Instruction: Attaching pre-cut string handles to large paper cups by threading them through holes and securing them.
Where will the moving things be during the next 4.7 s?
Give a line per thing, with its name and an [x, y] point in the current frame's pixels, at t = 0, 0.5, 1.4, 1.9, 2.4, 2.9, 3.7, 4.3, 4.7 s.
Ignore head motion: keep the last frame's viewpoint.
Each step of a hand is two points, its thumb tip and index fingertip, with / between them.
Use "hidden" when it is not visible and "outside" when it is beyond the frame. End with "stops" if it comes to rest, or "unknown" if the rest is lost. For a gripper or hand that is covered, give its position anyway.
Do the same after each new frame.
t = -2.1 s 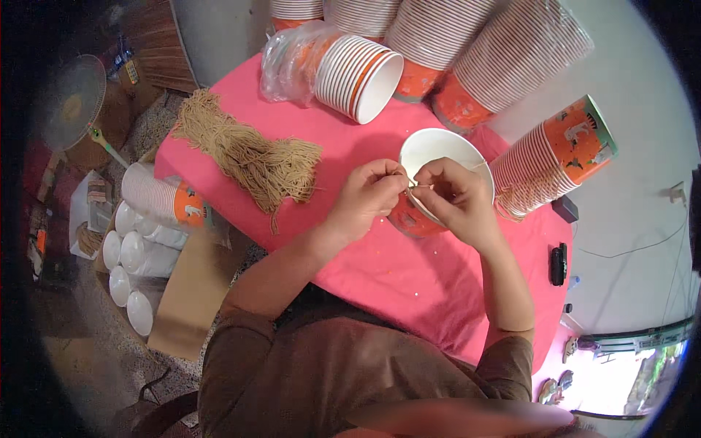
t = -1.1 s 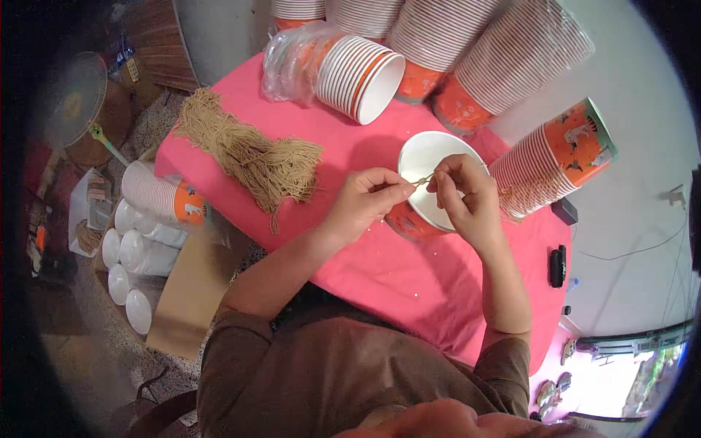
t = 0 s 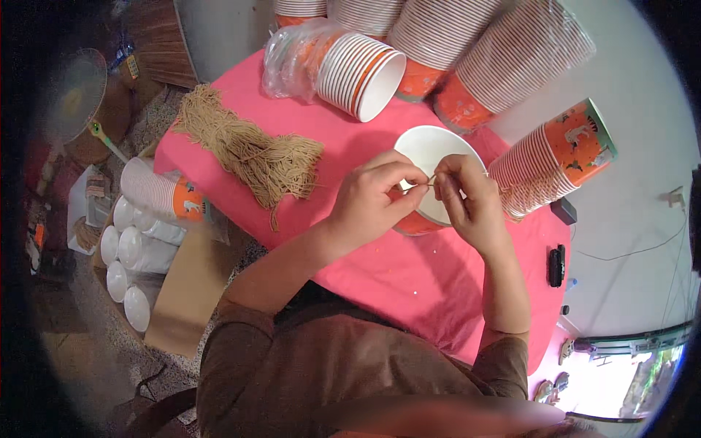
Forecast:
orange Halloween paper cup: [436, 182] [422, 191] [449, 195] [466, 212] [466, 225] [451, 189] [475, 206] [471, 191] [456, 214]
tan string handle: [432, 181] [408, 161] [419, 218] [437, 246] [430, 274] [435, 237] [452, 249] [452, 238] [451, 203]
left hand: [421, 191]/[423, 180] [380, 175]/[377, 170] [411, 186]/[413, 185] [421, 209]/[427, 218] [409, 214]/[406, 223] [421, 211]/[424, 217] [428, 204]/[430, 205] [413, 198]/[426, 194] [404, 163]/[419, 151]
right hand: [438, 181]/[442, 172] [435, 171]/[432, 154] [443, 235]/[443, 216] [430, 282]/[428, 266] [414, 303]/[412, 289] [438, 260]/[441, 248] [436, 271]/[435, 264] [482, 259]/[493, 244] [479, 269]/[490, 244]

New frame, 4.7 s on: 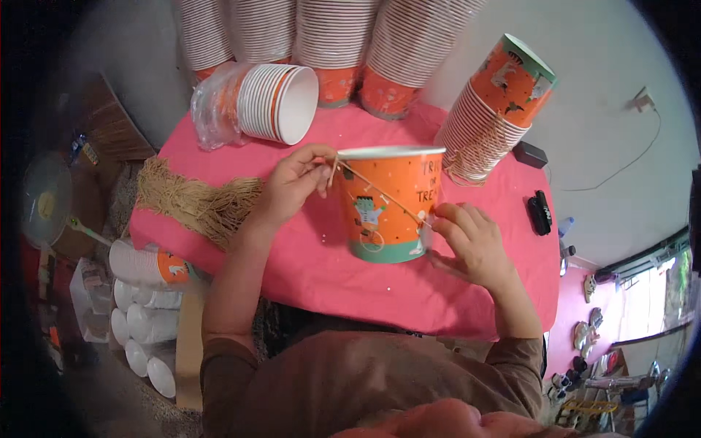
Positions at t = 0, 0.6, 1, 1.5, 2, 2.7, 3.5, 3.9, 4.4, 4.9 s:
orange Halloween paper cup: [389, 204] [544, 55] [532, 63] [519, 76] stops
tan string handle: [383, 194] [562, 92] [547, 83] [534, 100] [527, 103] [527, 108] [500, 130] stops
orange Halloween paper cup: [294, 104] [294, 104] [294, 104] [294, 104] [294, 104] [294, 104] [294, 104] [296, 102] [318, 113] [397, 169]
left hand: [327, 172]/[337, 156] [324, 198]/[329, 194] [323, 200]/[326, 198] [326, 205]/[327, 201] [326, 207]/[329, 203] [328, 207]/[330, 203] [320, 191]/[319, 173] [270, 125]/[255, 104] [277, 124]/[254, 106] [281, 204]/[277, 187]
right hand: [439, 248]/[438, 220] [613, 50]/[599, 55] [590, 54]/[580, 65] [573, 57]/[561, 78] [564, 62]/[556, 83] [565, 67]/[555, 87] [361, 178]/[363, 158] [268, 134]/[273, 131] [298, 150]/[300, 143] [373, 211]/[380, 205]

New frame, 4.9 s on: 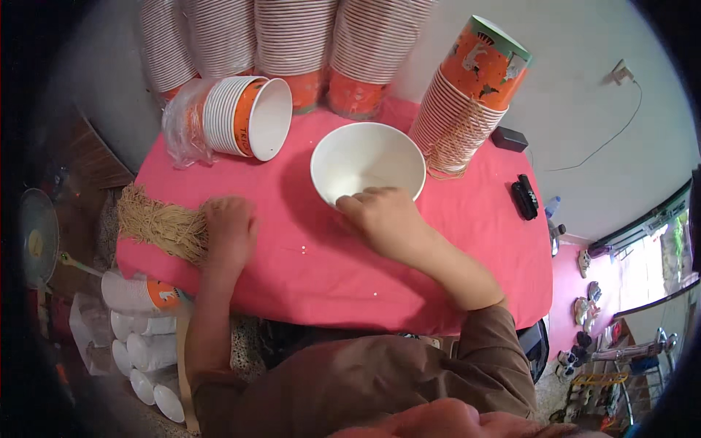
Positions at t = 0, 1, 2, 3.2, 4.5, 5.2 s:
orange Halloween paper cup: [367, 172] [351, 186] [332, 176] [358, 196] stops
tan string handle: hidden [271, 271] [271, 256] [267, 260] [284, 257] [359, 209]
left hand: [256, 221]/[250, 204] [340, 277]/[338, 275] [315, 260]/[314, 257] [327, 239]/[325, 233] [332, 229]/[324, 227] [291, 266]/[294, 257]
right hand: [347, 219]/[353, 212] [350, 242]/[338, 219] [358, 224]/[346, 207] [356, 243]/[355, 228] [350, 214]/[341, 210] [470, 148]/[472, 142]

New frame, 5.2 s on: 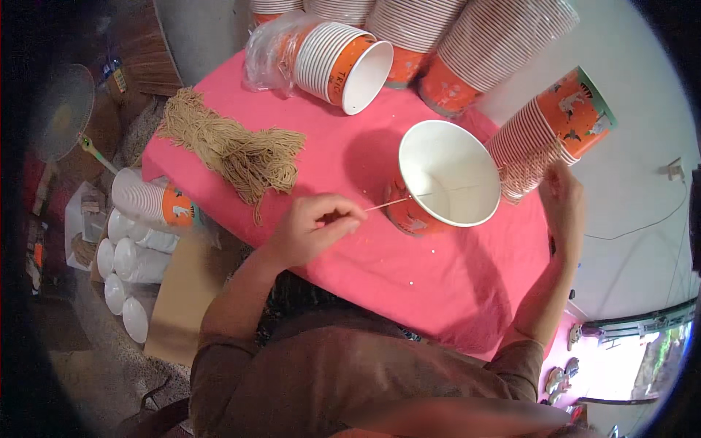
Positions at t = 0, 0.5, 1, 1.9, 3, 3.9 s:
tan string handle: [438, 192] [429, 202] [396, 185] [419, 169] [408, 181] [390, 217]
left hand: [350, 221]/[357, 212] [364, 225]/[379, 217] [337, 169]/[335, 186] [412, 180]/[418, 186] [391, 182]/[395, 182] [389, 185]/[389, 180]
right hand: [546, 178]/[549, 174] [461, 205]/[453, 191] [463, 183]/[464, 184] [435, 153]/[434, 151] [426, 190]/[431, 177] [400, 189]/[413, 193]

